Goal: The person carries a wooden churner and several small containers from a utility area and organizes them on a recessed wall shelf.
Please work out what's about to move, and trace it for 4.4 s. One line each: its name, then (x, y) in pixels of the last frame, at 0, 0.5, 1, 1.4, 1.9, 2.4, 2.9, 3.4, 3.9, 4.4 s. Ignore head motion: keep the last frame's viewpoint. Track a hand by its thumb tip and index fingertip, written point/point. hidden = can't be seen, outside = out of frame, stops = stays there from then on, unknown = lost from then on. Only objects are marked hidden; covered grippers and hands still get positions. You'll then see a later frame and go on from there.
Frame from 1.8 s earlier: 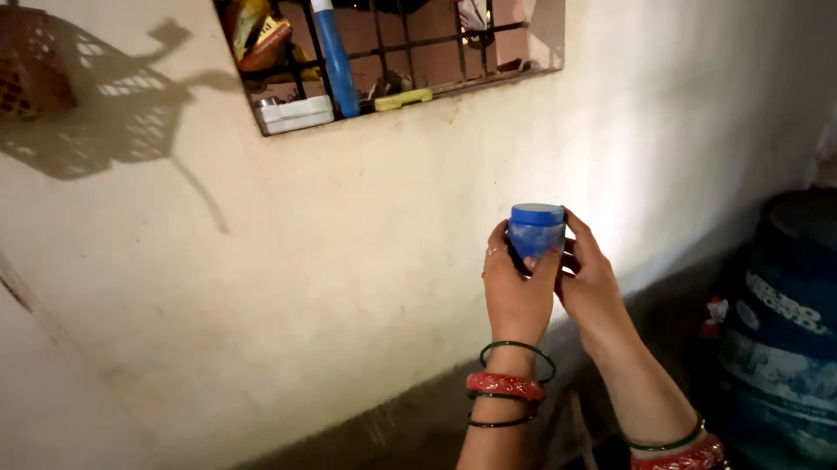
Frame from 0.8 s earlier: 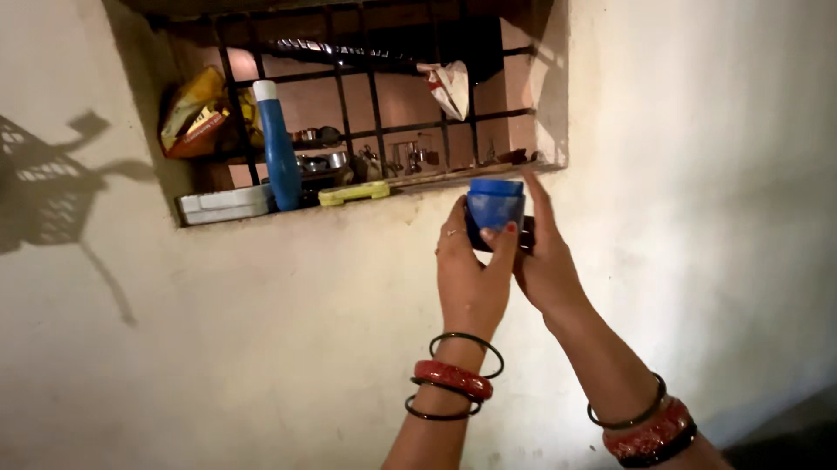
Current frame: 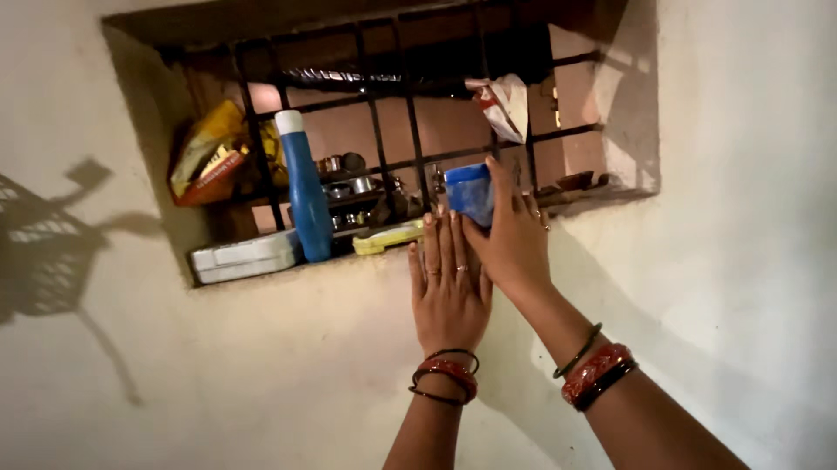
left hand: (483, 264)/(451, 216) (483, 252)/(463, 205) (500, 266)/(475, 218) (501, 267)/(475, 219) (504, 266)/(472, 219) (505, 270)/(468, 221) (481, 286)/(456, 228) (462, 319)/(433, 250) (422, 426)/(362, 372) outside
right hand: (463, 220)/(494, 157) (474, 208)/(510, 158) (494, 233)/(517, 191) (496, 231)/(510, 193) (505, 231)/(508, 198) (505, 235)/(507, 200) (491, 246)/(496, 207) (474, 281)/(487, 234) (440, 406)/(423, 366) outside

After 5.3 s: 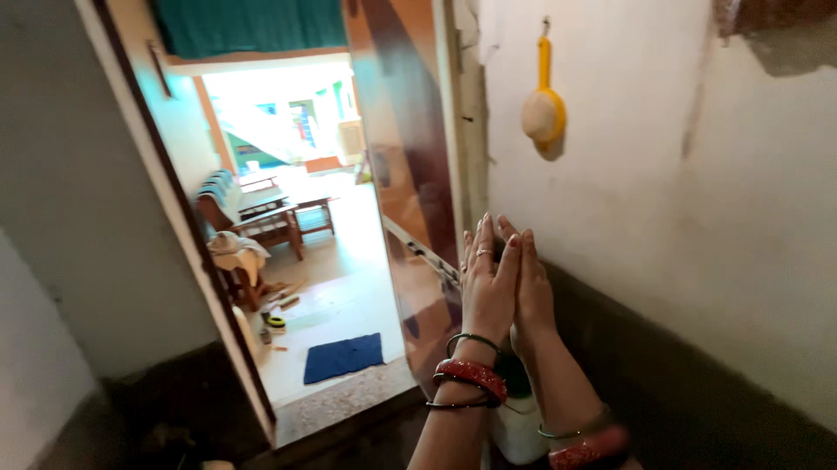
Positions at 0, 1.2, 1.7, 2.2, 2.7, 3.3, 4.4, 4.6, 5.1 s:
left hand: (515, 242)/(484, 216) (293, 207)/(282, 192) (292, 206)/(283, 199) (285, 187)/(275, 183) (288, 173)/(288, 175) (290, 169)/(291, 168) (293, 155)/(298, 158) stops
right hand: (531, 231)/(496, 219) (286, 202)/(272, 196) (288, 202)/(275, 200) (279, 179)/(269, 177) (282, 167)/(278, 169) (284, 163)/(282, 163) (288, 148)/(287, 151) stops

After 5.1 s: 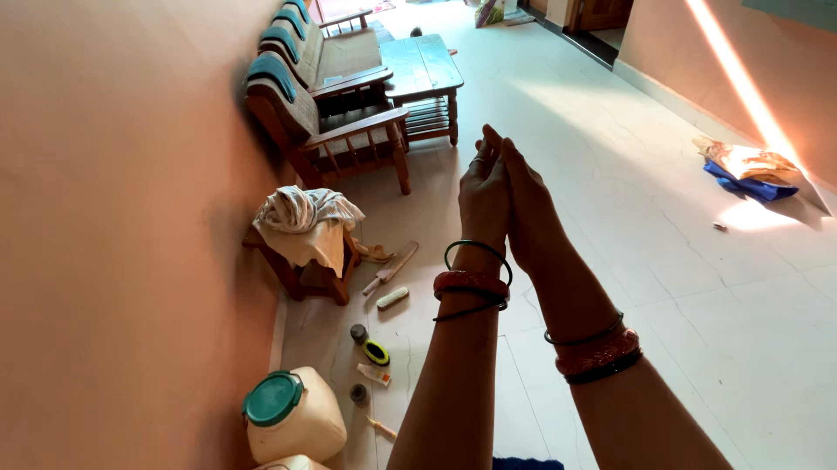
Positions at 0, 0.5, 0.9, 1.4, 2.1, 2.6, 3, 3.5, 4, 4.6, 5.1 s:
grey jar: (360, 396) (360, 396) (360, 396) (360, 396) (360, 396) hidden hidden hidden hidden hidden (348, 340)
dark grey jar lid: (358, 392) (358, 392) (358, 392) (358, 392) (358, 392) hidden hidden hidden hidden hidden (346, 337)
left hand: (502, 155)/(491, 139) (459, 116)/(453, 109) (406, 123)/(392, 114) (377, 165)/(373, 157) (368, 228)/(363, 211) (347, 281)/(336, 261) (345, 296)/(330, 277) (343, 323)/(337, 328) (345, 339)/(342, 347) (338, 351)/(335, 363) (338, 342)/(335, 343)
right hand: (512, 145)/(484, 132) (465, 99)/(443, 95) (402, 115)/(398, 114) (373, 161)/(374, 157) (383, 218)/(369, 201) (368, 268)/(350, 247) (364, 292)/(346, 270) (358, 330)/(340, 306) (358, 356)/(344, 330) (354, 372)/(343, 355) (348, 343)/(344, 326)

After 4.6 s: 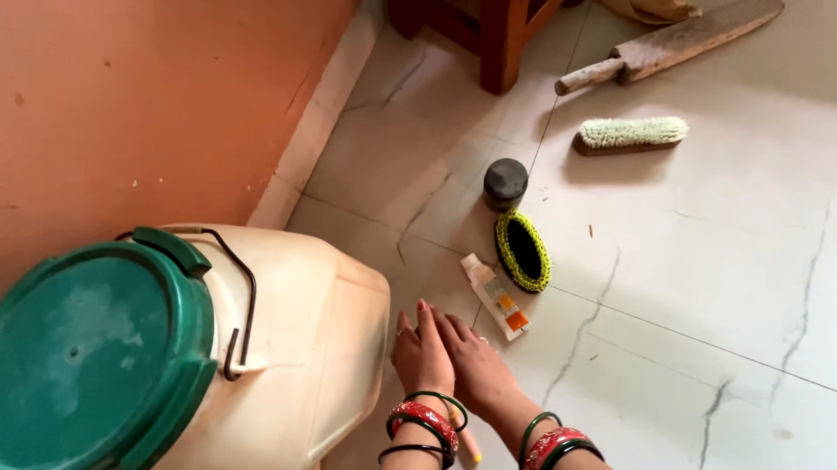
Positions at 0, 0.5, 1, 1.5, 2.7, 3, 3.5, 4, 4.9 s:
grey jar: hidden (463, 289) (579, 202) hidden hidden hidden hidden hidden hidden
dark grey jar lid: hidden (463, 284) (593, 175) hidden hidden hidden hidden hidden hidden
left hand: (422, 302)/(404, 309) (431, 291)/(426, 271) (580, 269)/(496, 149) unknown
right hand: (436, 375)/(430, 310) (460, 321)/(471, 258) (544, 248)/(585, 154) unknown

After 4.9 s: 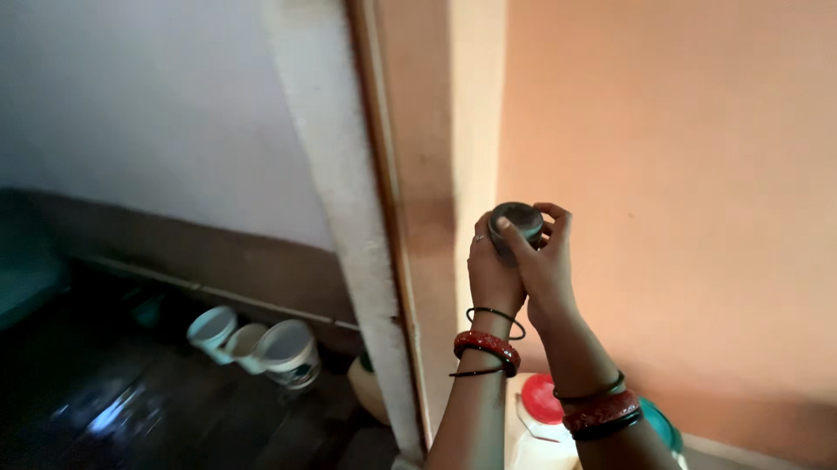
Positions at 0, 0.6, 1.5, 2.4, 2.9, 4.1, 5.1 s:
grey jar: (515, 232) (270, 308) (131, 288) (100, 290) (25, 274) (15, 245) outside
dark grey jar lid: (517, 219) (268, 304) (195, 274) (134, 264) (51, 255) (21, 236) outside
left hand: (534, 235)/(503, 213) (300, 329)/(263, 284) (161, 296)/(107, 266) (126, 300)/(79, 264) (41, 287)/(4, 255) (36, 255)/outside outside
right hand: (502, 224)/(534, 208) (253, 328)/(252, 276) (198, 250)/(184, 254) (123, 246)/(113, 242) (29, 247)/(22, 234) (18, 248)/outside outside

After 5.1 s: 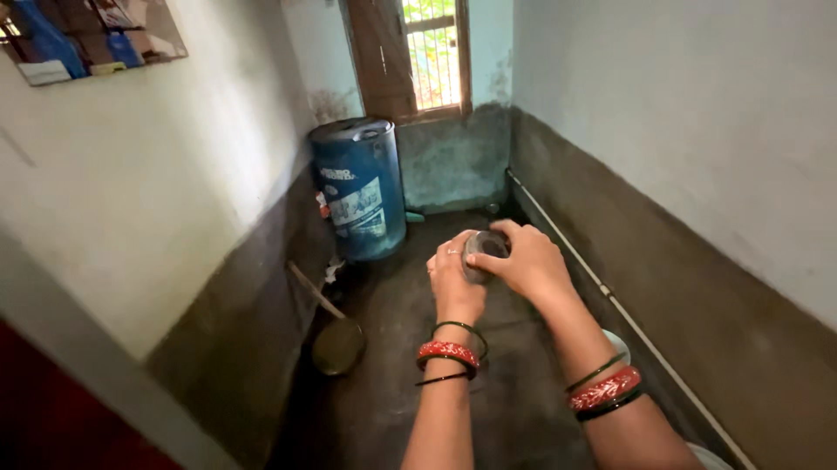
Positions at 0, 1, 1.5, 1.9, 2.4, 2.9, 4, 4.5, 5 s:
grey jar: (481, 255) (389, 158) (361, 124) (353, 111) (334, 104) (298, 99) (184, 76) (154, 47) (139, 17)
dark grey jar lid: (488, 251) (388, 145) (357, 112) (348, 100) (331, 95) (295, 91) (177, 66) (147, 36) (133, 5)
left hand: (475, 279)/(473, 235) (403, 165)/(379, 148) (362, 124)/(345, 121) (349, 109)/(336, 107) (336, 102)/(322, 98) (301, 98)/(284, 92) (194, 81)/(169, 75) (169, 57)/(138, 44) (155, 29)/(130, 21)
right hand: (471, 260)/(494, 228) (392, 152)/(404, 144) (371, 125)/(372, 117) (359, 115)/(360, 99) (340, 114)/(341, 93) (303, 108)/(300, 85) (191, 87)/(180, 61) (162, 63)/(151, 30) (148, 32)/outside

